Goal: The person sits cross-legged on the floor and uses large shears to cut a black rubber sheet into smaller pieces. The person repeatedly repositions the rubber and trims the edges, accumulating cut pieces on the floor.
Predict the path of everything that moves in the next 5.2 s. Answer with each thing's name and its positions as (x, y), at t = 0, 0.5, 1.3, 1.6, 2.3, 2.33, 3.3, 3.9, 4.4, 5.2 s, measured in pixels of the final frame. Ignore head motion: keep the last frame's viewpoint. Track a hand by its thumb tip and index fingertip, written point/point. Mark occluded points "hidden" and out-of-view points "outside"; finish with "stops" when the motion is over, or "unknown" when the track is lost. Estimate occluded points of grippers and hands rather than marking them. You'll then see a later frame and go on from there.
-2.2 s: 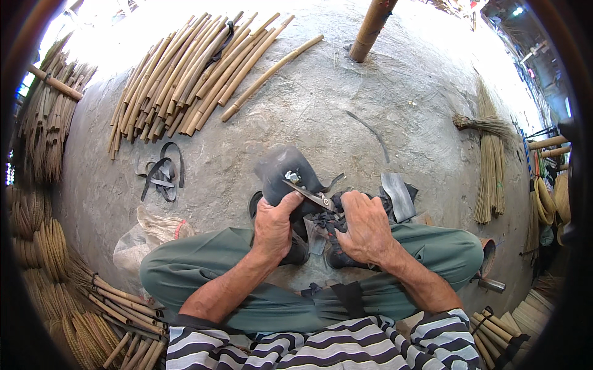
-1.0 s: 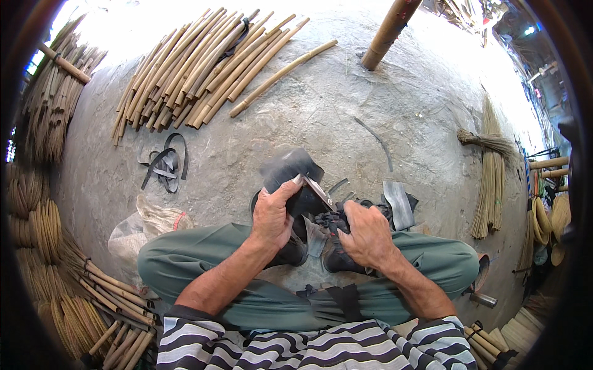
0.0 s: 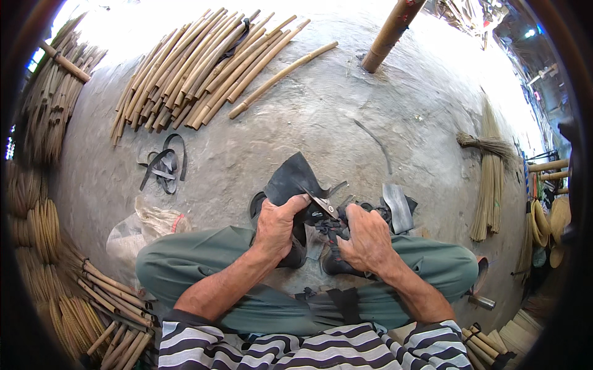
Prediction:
large metal shears with wrapped handles: (330, 209) (331, 208) (330, 209) (328, 212) (367, 187) (373, 182) (386, 171) (349, 199) (373, 180) (343, 193)
black rubber sheet: (294, 181) (297, 193) (303, 202) (302, 199) (334, 188) (341, 190) (347, 220) (319, 208) (341, 227) (291, 181)
left hand: (306, 197)/(306, 185) (309, 200)/(313, 191) (308, 199)/(311, 189) (305, 196)/(308, 186) (336, 226)/(342, 211) (342, 236)/(348, 219) (347, 240)/(351, 230) (318, 195)/(330, 198) (346, 237)/(353, 235) (290, 179)/(300, 181)
right hand: (337, 236)/(349, 221) (337, 231)/(350, 214) (336, 237)/(350, 223) (332, 240)/(348, 230) (350, 220)/(352, 204) (354, 217)/(354, 200) (364, 203)/(370, 195) (339, 226)/(345, 216) (352, 207)/(361, 201) (333, 221)/(345, 218)

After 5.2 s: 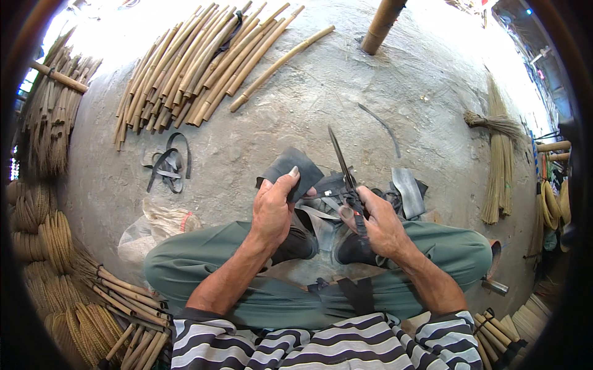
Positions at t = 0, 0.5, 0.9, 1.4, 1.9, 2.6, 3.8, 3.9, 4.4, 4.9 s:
large metal shears with wrapped handles: (349, 181) (330, 202) (331, 197) stops
black rubber sheet: (294, 172) (283, 165) (296, 172) (294, 174) (302, 177) (301, 180) (300, 176) (303, 178) (301, 183) (294, 175)
left hand: (293, 169)/(303, 171) (281, 169)/(291, 167) (295, 178)/(305, 176) (296, 178)/(305, 176) (305, 186)/(309, 178) (299, 183)/(304, 177) (303, 187)/(307, 177) (309, 193)/(314, 182) (303, 182)/(306, 174) (301, 184)/(305, 169)
right hand: (340, 211)/(353, 207) (339, 228)/(351, 211) (339, 226)/(353, 205) (343, 232)/(359, 216) (343, 230)/(359, 213) (343, 231)/(359, 217) (341, 227)/(358, 207) (341, 224)/(359, 205) (341, 230)/(357, 216) (342, 228)/(356, 207)

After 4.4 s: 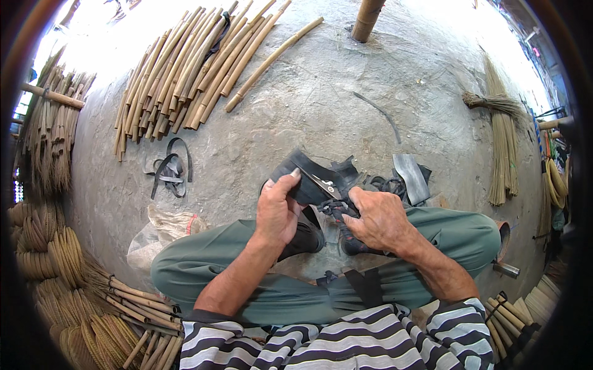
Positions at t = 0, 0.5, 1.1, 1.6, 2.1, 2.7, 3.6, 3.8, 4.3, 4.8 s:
left hand: (300, 176)/(303, 167) (297, 178)/(301, 162) (309, 188)/(313, 175) (304, 181)/(309, 173) (309, 189)/(312, 174) (304, 183)/(310, 175) (303, 183)/(309, 173) (292, 175)/(298, 164) (307, 188)/(309, 174) (298, 177)/(301, 162)

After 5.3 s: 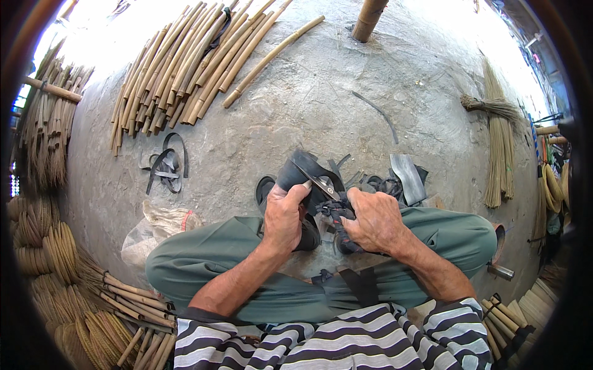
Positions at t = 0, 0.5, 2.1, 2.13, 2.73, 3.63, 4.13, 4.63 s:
left hand: (306, 184)/(311, 172) (310, 185)/(314, 172) (311, 185)/(316, 175) (311, 185)/(316, 176) (307, 184)/(313, 171) (308, 185)/(314, 174) (311, 188)/(316, 175) (298, 176)/(301, 165)
right hand: (341, 220)/(357, 207) (339, 215)/(354, 194) (341, 215)/(357, 200) (341, 217)/(357, 202) (339, 215)/(356, 200) (339, 219)/(356, 206) (340, 215)/(354, 195) (340, 220)/(355, 205)

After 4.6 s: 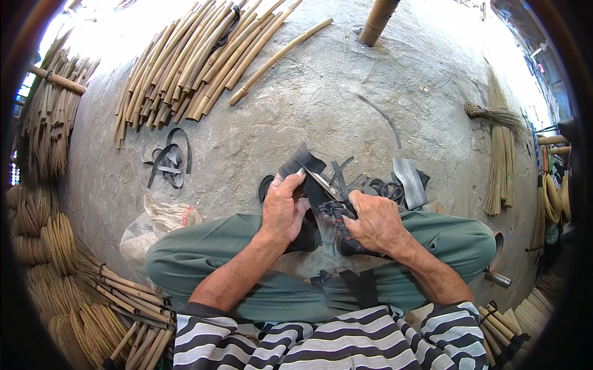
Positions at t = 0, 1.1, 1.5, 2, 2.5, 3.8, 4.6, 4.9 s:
left hand: (303, 176)/(306, 164) (313, 184)/(316, 174) (306, 178)/(310, 171) (315, 186)/(317, 176) (304, 177)/(307, 168) (302, 174)/(304, 164) (307, 178)/(311, 168) (312, 182)/(317, 172)

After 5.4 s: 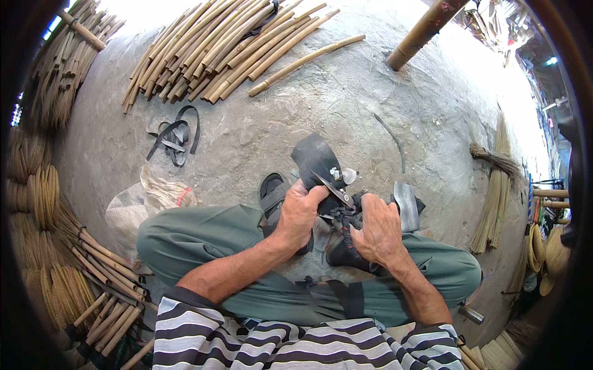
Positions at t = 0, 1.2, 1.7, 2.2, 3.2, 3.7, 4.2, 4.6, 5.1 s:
large metal shears with wrapped handles: (345, 197) (343, 199) (345, 198) (345, 197) (345, 196) (344, 198) (344, 197) (348, 197) (376, 169)
black rubber sheet: (316, 166) (314, 165) (316, 173) (319, 182) (325, 184) (322, 184) (323, 189) (323, 188) (350, 199)
left hand: (325, 183)/(330, 175) (319, 177)/(322, 171) (324, 183)/(329, 177) (325, 184)/(330, 177) (329, 185)/(335, 177) (325, 184)/(331, 176) (328, 186)/(333, 179) (326, 183)/(331, 179) (343, 236)/(353, 219)
right hand: (351, 222)/(365, 210) (347, 228)/(364, 219) (349, 226)/(363, 214) (346, 221)/(363, 210) (349, 223)/(362, 213) (346, 225)/(361, 216) (347, 225)/(362, 216) (344, 223)/(352, 204) (361, 204)/(367, 191)

